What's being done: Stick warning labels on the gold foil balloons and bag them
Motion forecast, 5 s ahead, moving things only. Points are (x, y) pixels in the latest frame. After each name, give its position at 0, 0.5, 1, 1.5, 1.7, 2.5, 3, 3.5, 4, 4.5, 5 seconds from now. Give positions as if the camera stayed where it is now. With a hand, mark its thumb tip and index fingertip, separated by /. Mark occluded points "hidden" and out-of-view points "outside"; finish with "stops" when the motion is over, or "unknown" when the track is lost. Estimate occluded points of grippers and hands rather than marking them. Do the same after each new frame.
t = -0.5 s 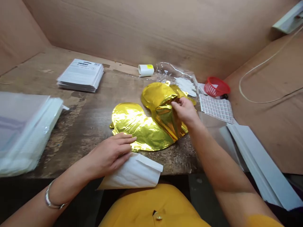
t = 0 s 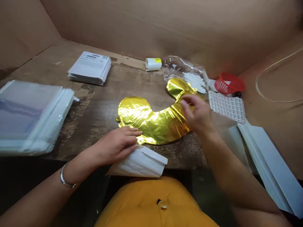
nearly empty white label backing sheet: (140, 163) (142, 158) (134, 159) (133, 159) (133, 159) (130, 163) (132, 160) (132, 161) (130, 161) (130, 160) (128, 164)
left hand: (136, 147)/(137, 149) (133, 149)/(129, 152) (134, 150)/(133, 152) (133, 150)/(131, 154) (134, 150)/(132, 153) (133, 150)/(132, 152) (115, 155)/(121, 152) (119, 152)/(124, 151) (120, 152)/(125, 150) (119, 151)/(127, 146) (115, 155)/(117, 154)
right hand: (182, 104)/(181, 99) (150, 148)/(150, 142) (134, 146)/(132, 146) (135, 150)/(131, 148) (136, 148)/(133, 148) (136, 151)/(131, 149) (151, 122)/(151, 124) (135, 126)/(137, 131) (134, 128)/(135, 131) (130, 129)/(135, 132) (134, 139)/(130, 133)

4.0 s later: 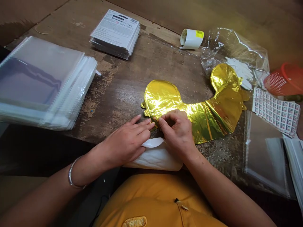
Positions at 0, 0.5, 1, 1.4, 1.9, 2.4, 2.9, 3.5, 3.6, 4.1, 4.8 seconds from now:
gold foil balloon: (199, 120) (199, 120) (199, 120) (208, 118) (213, 116) (218, 115) (217, 117) (220, 119) (223, 118) (224, 117) (214, 120)
nearly empty white label backing sheet: (154, 156) (154, 155) (152, 159) (156, 158) (160, 157) (161, 154) (159, 155) (161, 159) (163, 157) (169, 159) (159, 157)
left hand: (143, 143)/(148, 142) (142, 142)/(151, 138) (138, 146)/(141, 145) (135, 146)/(139, 146) (141, 143)/(144, 142) (145, 137)/(148, 136) (147, 134)/(151, 133) (147, 140)/(149, 141) (152, 139)/(153, 139) (154, 143)/(158, 141) (143, 143)/(145, 142)
right hand: (161, 119)/(161, 123) (156, 119)/(161, 123) (160, 131)/(156, 124) (166, 117)/(166, 122) (163, 112)/(173, 119) (162, 115)/(173, 118) (161, 108)/(171, 120) (165, 105)/(175, 112) (166, 110)/(173, 113) (164, 107)/(176, 113) (157, 120)/(157, 117)

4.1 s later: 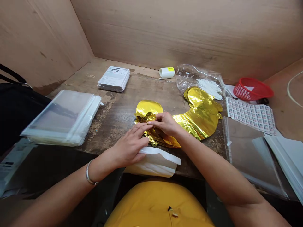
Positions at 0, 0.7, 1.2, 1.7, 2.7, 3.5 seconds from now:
nearly empty white label backing sheet: (154, 162) (147, 161) (147, 159) (148, 159) (149, 162) (188, 182)
left hand: (142, 150)/(144, 148) (134, 151)/(135, 150) (132, 148)/(135, 146) (139, 147)/(144, 141) (139, 145)/(143, 147) (198, 165)/(186, 138)
right hand: (147, 121)/(157, 125) (144, 132)/(145, 130) (146, 124)/(149, 127) (153, 112)/(158, 118) (211, 101)/(212, 104) (209, 173)/(196, 157)

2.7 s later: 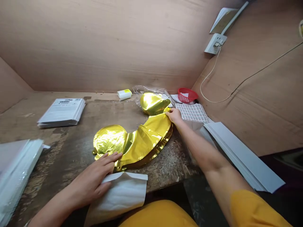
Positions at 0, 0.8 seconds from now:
nearly empty white label backing sheet: (121, 195) (147, 202)
left hand: (104, 181)/(110, 180) (147, 181)/(141, 156)
right hand: (163, 111)/(165, 113) (164, 181)/(150, 171)

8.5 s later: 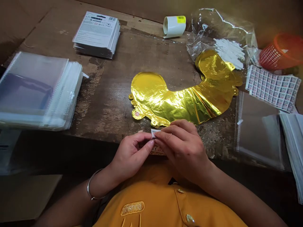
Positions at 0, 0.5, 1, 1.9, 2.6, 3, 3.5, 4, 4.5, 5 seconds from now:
sheet of CE warning labels: (159, 144) (155, 146) (161, 148) (161, 149) (162, 141) (167, 144) (164, 145) (157, 139) (151, 141) (150, 140)
left hand: (155, 142)/(159, 140) (154, 144)/(160, 144) (154, 144)/(161, 143) (155, 144)/(159, 147) (156, 141)/(165, 142) (157, 143)/(160, 145) (158, 147)/(162, 148) (139, 136)/(138, 113) (137, 131)/(137, 134) (137, 131)/(137, 134)
right hand: (157, 140)/(155, 136) (156, 141)/(157, 144) (157, 141)/(155, 138) (157, 137)/(156, 143) (169, 136)/(167, 136) (171, 140)/(170, 138) (160, 143)/(163, 147) (159, 101)/(160, 105) (145, 104)/(147, 111) (144, 105)/(146, 111)

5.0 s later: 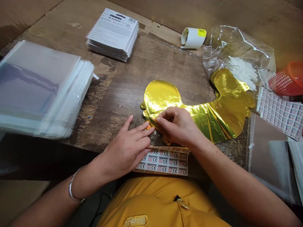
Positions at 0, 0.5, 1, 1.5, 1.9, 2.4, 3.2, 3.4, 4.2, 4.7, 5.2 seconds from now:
gold foil balloon: (200, 119) (200, 119) (200, 119) (207, 122) (211, 123) (216, 123) hidden hidden hidden hidden hidden
sheet of CE warning labels: (162, 161) (162, 161) (161, 162) (163, 162) (167, 165) (168, 166) (188, 169) (177, 172) (166, 169) (164, 169) (173, 175)
left hand: (148, 147)/(147, 150) (148, 148)/(147, 150) (141, 146)/(142, 148) (147, 147)/(143, 150) (155, 145)/(151, 146) (161, 147)/(158, 149) (167, 157)/(154, 159) (171, 165)/(152, 164) (168, 166)/(171, 159) (165, 169)/(166, 170) (161, 167)/(170, 152)
right hand: (158, 118)/(159, 125) (157, 119)/(159, 123) (156, 133)/(153, 126) (159, 121)/(166, 127) (164, 105)/(172, 120) (175, 128)/(170, 133) (235, 132)/(229, 121) (185, 167)/(185, 161) (172, 167)/(168, 162) (170, 167)/(168, 168) (188, 153)/(185, 158)

